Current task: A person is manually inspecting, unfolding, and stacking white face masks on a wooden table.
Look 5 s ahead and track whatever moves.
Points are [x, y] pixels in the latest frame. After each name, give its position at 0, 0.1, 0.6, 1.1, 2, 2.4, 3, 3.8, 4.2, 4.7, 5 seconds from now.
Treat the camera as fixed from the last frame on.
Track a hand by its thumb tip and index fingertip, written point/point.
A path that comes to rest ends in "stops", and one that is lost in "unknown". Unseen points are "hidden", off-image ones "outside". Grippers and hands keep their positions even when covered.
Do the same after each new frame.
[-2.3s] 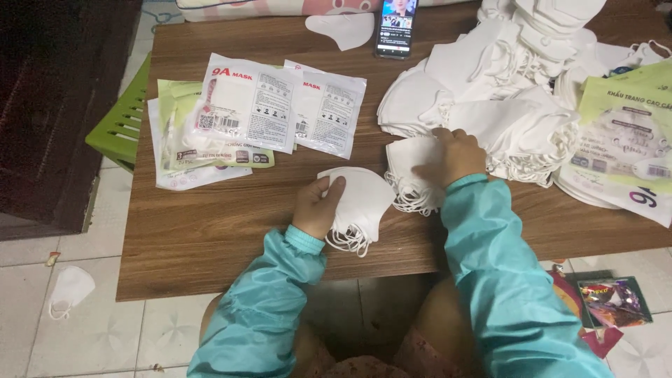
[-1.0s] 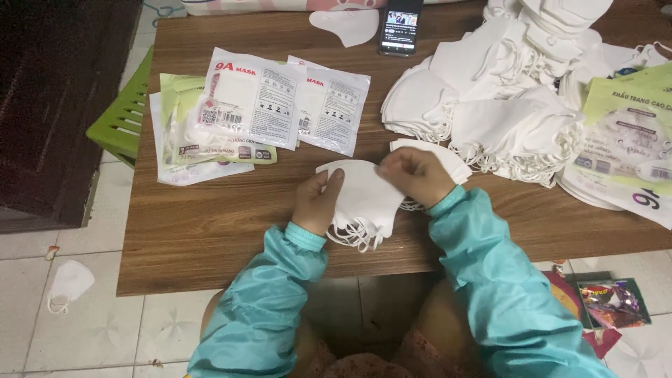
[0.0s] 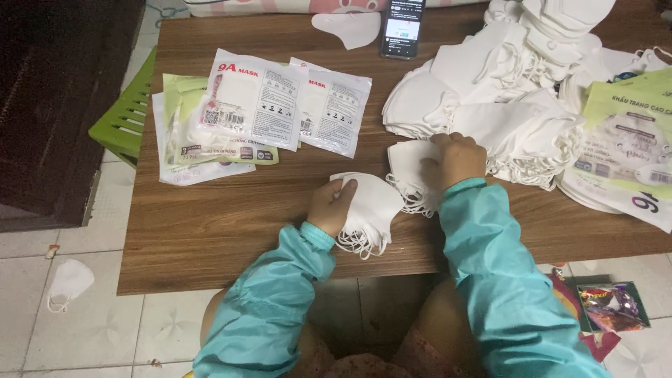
stack of white face masks: [366, 208] [367, 207] [365, 202] [352, 190] [360, 192] [360, 191] [356, 190] stops
white face mask: [413, 166] [413, 166] [416, 164] [418, 148] [361, 187] hidden hidden hidden hidden hidden hidden
left hand: [352, 182]/[354, 186] [357, 183]/[352, 186] [350, 178]/[352, 183] [322, 165]/[331, 170] [336, 177]/[325, 142] [341, 183]/[347, 164] [341, 178]/[344, 168] [331, 173]/[335, 162] stops
right hand: [429, 161]/[434, 140] [432, 159]/[434, 141] [441, 149]/[434, 147] [452, 129]/[451, 125] [411, 163]/[409, 157] [415, 174]/[436, 140] [441, 152]/[439, 145] [430, 175]/[442, 148] [438, 170]/[444, 151] [449, 163]/[446, 150] [442, 162]/[444, 146]

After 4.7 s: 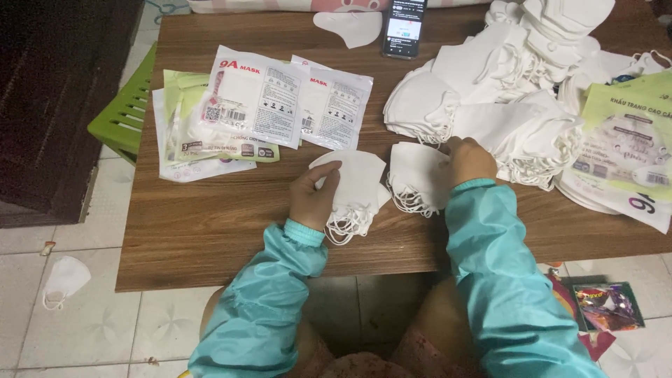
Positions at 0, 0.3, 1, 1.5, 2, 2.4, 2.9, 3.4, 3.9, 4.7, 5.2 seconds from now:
white face mask: [418, 168] [419, 168] [399, 171] [352, 178] hidden hidden hidden hidden hidden hidden hidden
white face mask: hidden hidden hidden hidden [417, 166] [420, 159] [378, 185] [366, 188] hidden hidden hidden
white face mask: hidden hidden hidden hidden hidden hidden hidden hidden [415, 165] [415, 157] [371, 193]
left hand: [335, 174]/[338, 164] [335, 173]/[338, 163] [332, 164]/[331, 162] [327, 164]/[330, 163] [310, 159]/[317, 160] [325, 168]/[331, 172] [332, 167]/[342, 173] [341, 170]/[344, 171] [343, 171]/[339, 175] [331, 168]/[338, 168] [342, 171]/[349, 170]
right hand: [450, 163]/[447, 151] [443, 162]/[445, 146] [428, 151]/[430, 142] [420, 162]/[416, 152] [429, 175]/[438, 146] [442, 143]/[443, 135] [396, 169]/[396, 160] [401, 166]/[397, 156] [426, 174]/[432, 148] [439, 143]/[440, 135] [383, 177]/[382, 171]

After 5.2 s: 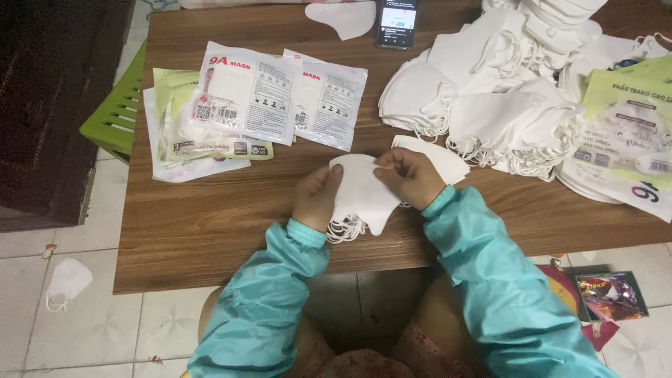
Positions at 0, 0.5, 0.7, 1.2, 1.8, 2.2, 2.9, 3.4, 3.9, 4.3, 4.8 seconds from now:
stack of white face masks: [357, 194] [345, 178] [346, 180] [363, 198] [381, 257] [391, 301] [395, 307] [376, 251] [356, 195] stops
white face mask: [366, 190] [345, 172] hidden hidden hidden hidden hidden hidden hidden hidden hidden
white face mask: hidden [414, 162] [414, 162] [414, 162] [414, 162] [414, 162] [414, 162] [414, 162] [414, 162] [419, 165] [404, 183]
left hand: [336, 168]/[343, 168] [299, 158]/[311, 157] [302, 159]/[312, 158] [339, 173]/[338, 171] [361, 241]/[360, 227] [370, 291]/[370, 278] [372, 299]/[378, 285] [349, 237]/[354, 224] [323, 172]/[319, 146] [326, 171]/[337, 157] [351, 163]/[354, 155]
right hand: [378, 174]/[377, 168] [422, 171]/[429, 143] [422, 169]/[431, 143] [419, 171]/[436, 144] [452, 115]/[434, 89] [446, 102]/[434, 62] [479, 101]/[470, 59] [446, 212]/[439, 192] [413, 180]/[428, 146] [431, 146]/[429, 136] [410, 166]/[409, 159]

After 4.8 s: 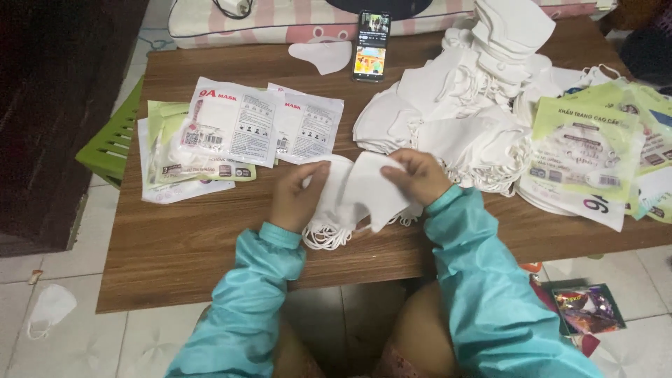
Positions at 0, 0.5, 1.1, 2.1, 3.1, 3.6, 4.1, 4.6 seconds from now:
stack of white face masks: [334, 197] [305, 160] [288, 156] [326, 183] [330, 189] [337, 192] [330, 182] [329, 183]
white face mask: [375, 188] [303, 156] hidden hidden hidden hidden hidden hidden
bundle of white face masks: hidden [336, 208] [326, 218] [380, 180] stops
white face mask: hidden hidden hidden [397, 167] [358, 190] [347, 191] hidden hidden
left hand: [327, 171]/[330, 165] [274, 148]/[276, 146] [248, 146]/[250, 145] [299, 164]/[301, 163] [313, 169]/[319, 167] [320, 172]/[323, 169] [307, 167]/[310, 163] [305, 166]/[308, 162]
right hand: [383, 174]/[382, 168] [356, 175]/[358, 165] [326, 207]/[333, 179] [413, 162]/[410, 148] [363, 170]/[364, 165] [358, 173]/[357, 169] [390, 175]/[403, 150] [404, 150]/[405, 140]

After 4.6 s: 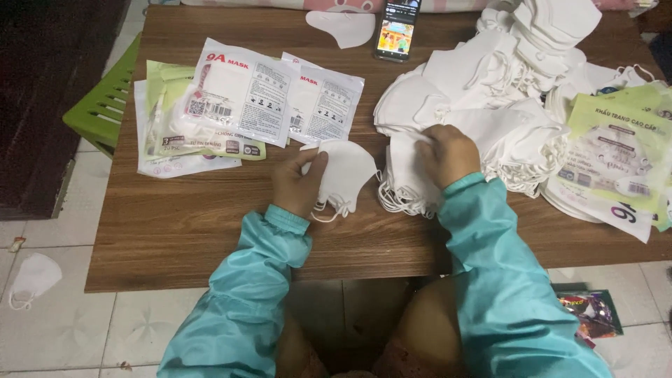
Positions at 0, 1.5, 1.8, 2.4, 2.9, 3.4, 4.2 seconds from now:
white face mask: [412, 161] [351, 176] hidden hidden hidden hidden hidden
white face mask: hidden [407, 163] [407, 163] [407, 163] [415, 151] [379, 174] [355, 176]
right hand: [423, 145]/[425, 134] [407, 175]/[423, 145] [418, 171]/[425, 141] [423, 166]/[426, 146] [438, 128]/[444, 125] [393, 152]/[396, 142] [401, 172]/[409, 152]

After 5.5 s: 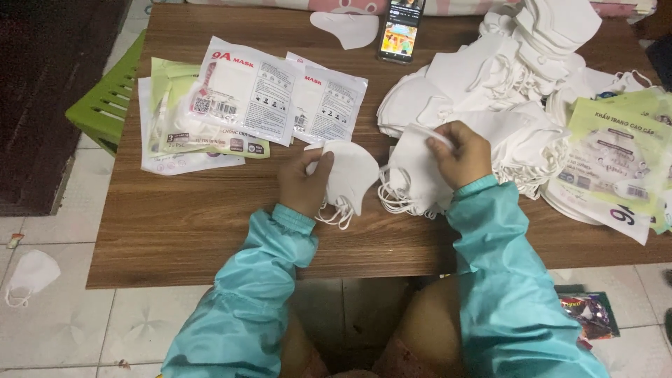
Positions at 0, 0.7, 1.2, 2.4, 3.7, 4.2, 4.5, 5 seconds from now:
stack of white face masks: [348, 176] [358, 192] [351, 181] [348, 181] [338, 185] [340, 185] [342, 191] [350, 212]
white face mask: [419, 164] [372, 193] [354, 177] hidden hidden hidden hidden hidden
left hand: [328, 156]/[329, 152] [347, 165]/[346, 164] [331, 160]/[330, 155] [330, 157]/[329, 154] [305, 145]/[308, 154] [301, 148]/[310, 162] [314, 147]/[325, 164] [360, 190]/[350, 164]
right hand: [430, 142]/[434, 137] [370, 172]/[374, 167] [406, 179]/[418, 148] [435, 142]/[433, 135] [356, 195]/[352, 178] [346, 197]/[348, 182] [348, 199]/[354, 190] [359, 223]/[352, 202]

